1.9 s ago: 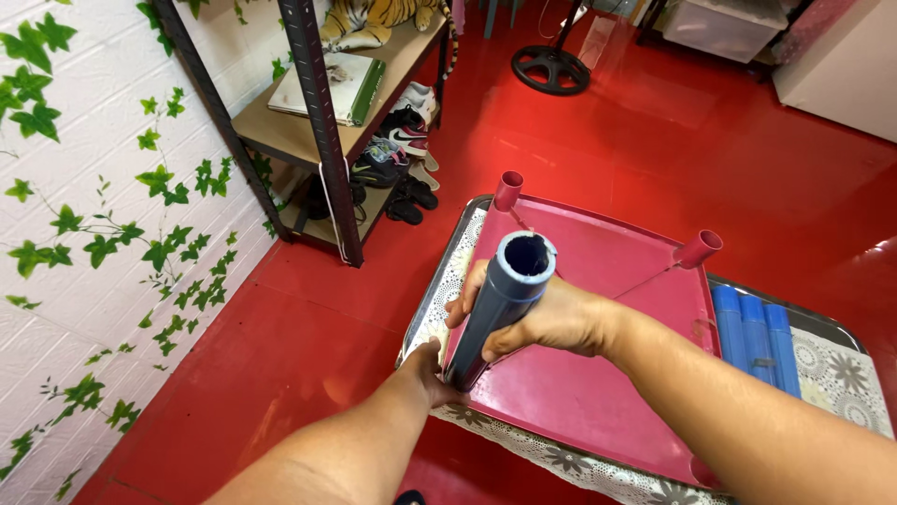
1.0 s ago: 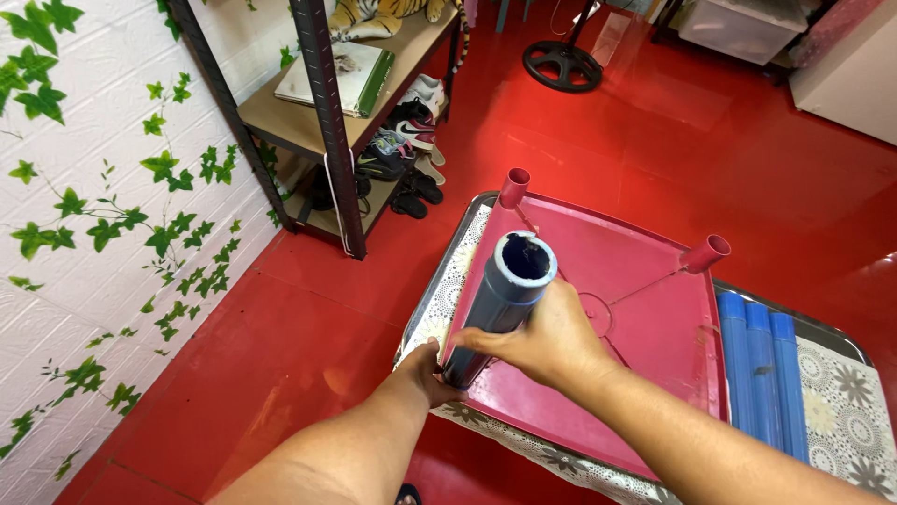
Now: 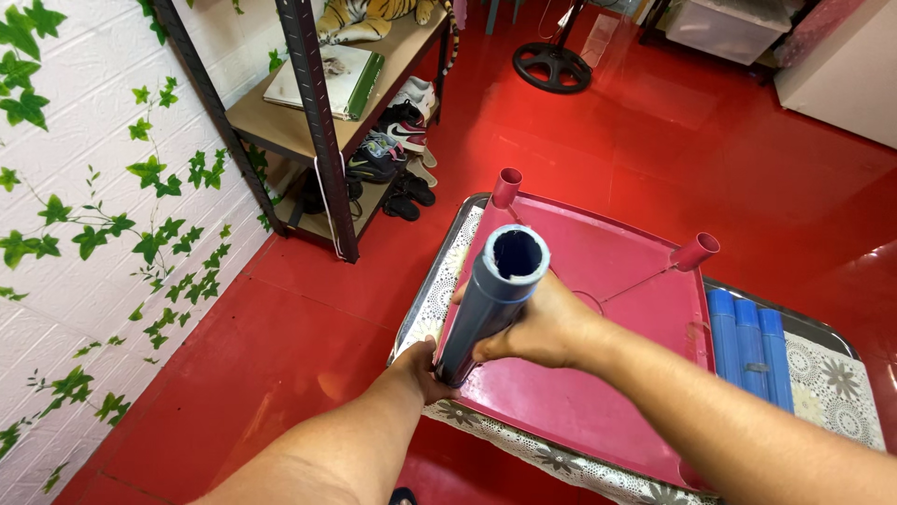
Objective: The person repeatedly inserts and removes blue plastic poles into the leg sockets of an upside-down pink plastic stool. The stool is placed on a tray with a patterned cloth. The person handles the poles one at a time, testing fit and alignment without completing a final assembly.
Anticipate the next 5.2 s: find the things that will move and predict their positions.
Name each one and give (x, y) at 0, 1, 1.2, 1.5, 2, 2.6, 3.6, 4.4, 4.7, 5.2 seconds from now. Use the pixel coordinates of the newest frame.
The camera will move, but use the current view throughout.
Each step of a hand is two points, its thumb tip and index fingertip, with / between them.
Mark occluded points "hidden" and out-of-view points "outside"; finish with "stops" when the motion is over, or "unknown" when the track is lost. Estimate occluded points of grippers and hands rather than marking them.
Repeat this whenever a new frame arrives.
blue plastic pole: (484, 306) (567, 270) (562, 251) (630, 272) (767, 377) (845, 466) (754, 425) (755, 432) stops
blue plastic pole: (726, 337) (726, 337) (726, 337) (726, 337) (726, 337) (726, 337) (726, 337) (726, 337) (726, 337) outside
left hand: (437, 337)/(454, 353) (545, 118)/(566, 154) (586, 99)/(593, 142) (744, 135)/(693, 139) outside/(869, 293) outside/(832, 391) (708, 481)/(723, 476) (714, 466)/(684, 414) (702, 462)/(672, 413) (697, 451)/(667, 401)
right hand: (479, 361)/(464, 303) (610, 307)/(589, 239) (665, 331)/(666, 247) (702, 399)/(688, 361) outside/(849, 496) outside (787, 502)/(800, 500) outside (739, 502)/outside (786, 500)/outside

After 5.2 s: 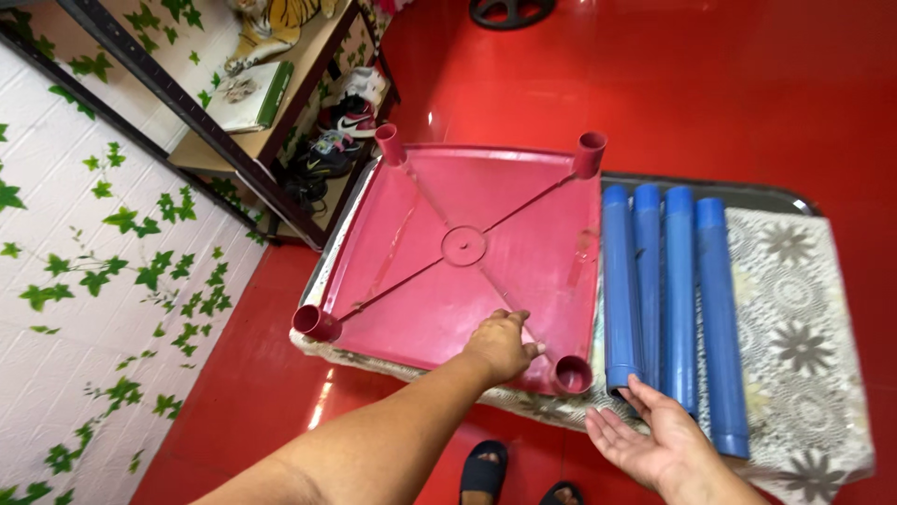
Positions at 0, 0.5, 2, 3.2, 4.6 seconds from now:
blue plastic pole: (621, 288) (662, 218) (624, 35) (608, 44) (611, 66)
left hand: (540, 350)/(522, 311) (571, 283)/(556, 251) (623, 51)/(610, 15) (612, 49)/(596, 14) (600, 149)/(596, 76)
right hand: (633, 380)/(621, 393) (680, 239)/(721, 236) outside outside (628, 197)/(678, 112)

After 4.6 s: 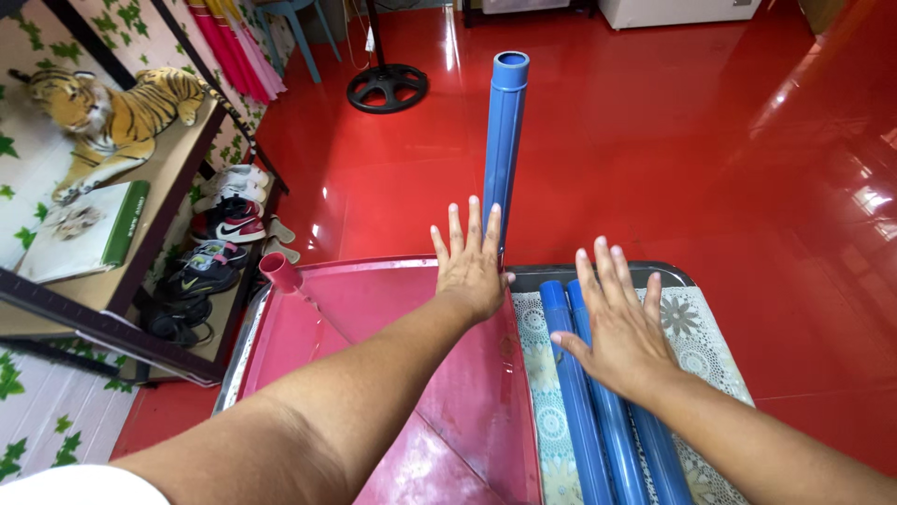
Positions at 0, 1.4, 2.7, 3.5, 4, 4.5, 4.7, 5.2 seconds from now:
blue plastic pole: (575, 393) (575, 393) (304, 156) (250, 156) (247, 168) (226, 162) (232, 158) (219, 164)
left hand: (512, 276)/(493, 206) (501, 454)/(477, 377) (278, 223)/(252, 176) (243, 199)/(225, 168) (253, 207)/(228, 177) (237, 173)/(203, 144) (242, 177)/(214, 146) (237, 183)/(198, 168)
right hand: (553, 336)/(581, 247) outside/(620, 503) (163, 104)/(204, 55) (149, 113)/(174, 81) (154, 118)/(185, 76) (149, 139)/(164, 89) (174, 135)/(178, 101) (168, 139)/(187, 100)

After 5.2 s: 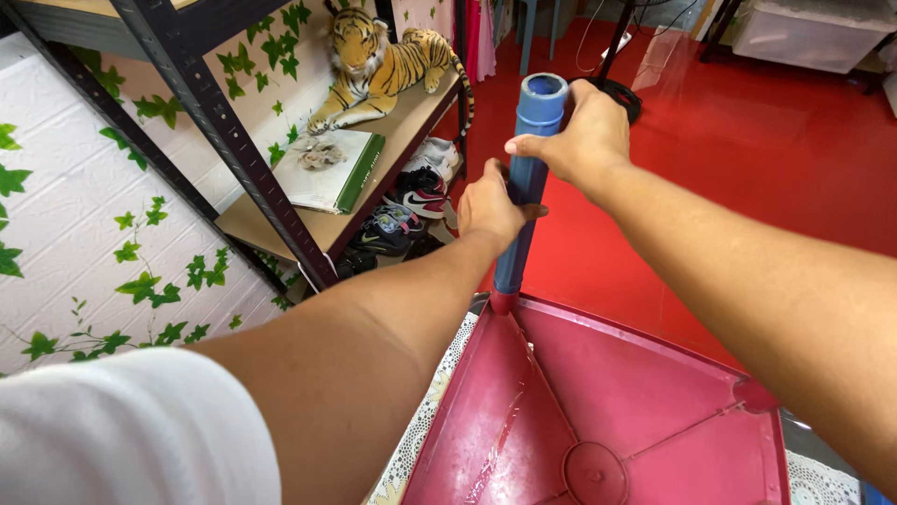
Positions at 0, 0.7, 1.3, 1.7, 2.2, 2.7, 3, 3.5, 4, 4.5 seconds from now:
blue plastic pole: (524, 187) (522, 192) (515, 218) stops
left hand: (538, 217)/(499, 182) (535, 220)/(507, 170) (583, 425)/(578, 325) outside/(744, 466) outside outside outside outside outside outside
right hand: (517, 155)/(553, 117) (519, 169)/(549, 119) (647, 462)/(691, 376) outside outside outside outside outside unknown

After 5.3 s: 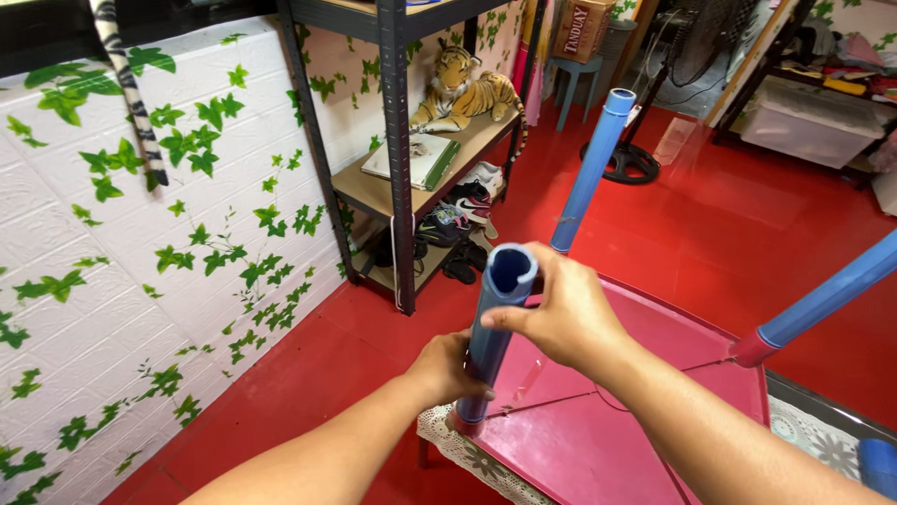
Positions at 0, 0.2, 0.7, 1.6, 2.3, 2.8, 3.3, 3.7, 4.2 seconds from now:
blue plastic pole: (880, 463) (880, 463) (880, 463) (880, 463) (880, 463) (880, 463) outside outside outside
left hand: (489, 399)/(483, 348) (493, 387)/(492, 329) (504, 386)/(476, 336) (584, 417)/(498, 361) outside/(830, 419) outside/(810, 478) outside outside outside
right hand: (487, 316)/(507, 265) (494, 329)/(497, 270) (490, 316)/(509, 269) (672, 464)/(710, 347) outside outside outside outside outside

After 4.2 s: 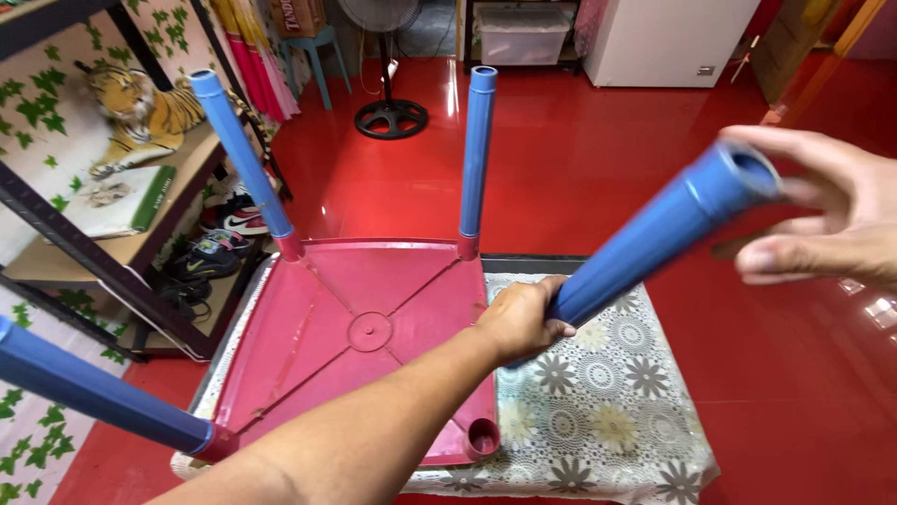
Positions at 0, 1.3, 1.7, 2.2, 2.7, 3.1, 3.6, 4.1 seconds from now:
blue plastic pole: (638, 252) (530, 371) (516, 369) (520, 371) (509, 373) (516, 374) (509, 378) (519, 371)
left hand: (571, 333)/(567, 284) (502, 431)/(510, 365) (478, 423)/(484, 357) (508, 407)/(514, 353) (490, 408)/(494, 330) (490, 412)/(497, 353) (500, 428)/(502, 382) (520, 431)/(516, 379)
right hand: (703, 257)/(717, 148) (506, 368)/(578, 322) (495, 343)/(540, 303) (498, 338)/(550, 304) (485, 336)/(532, 309) (479, 318)/(530, 298) (467, 346)/(495, 302) (481, 369)/(488, 324)

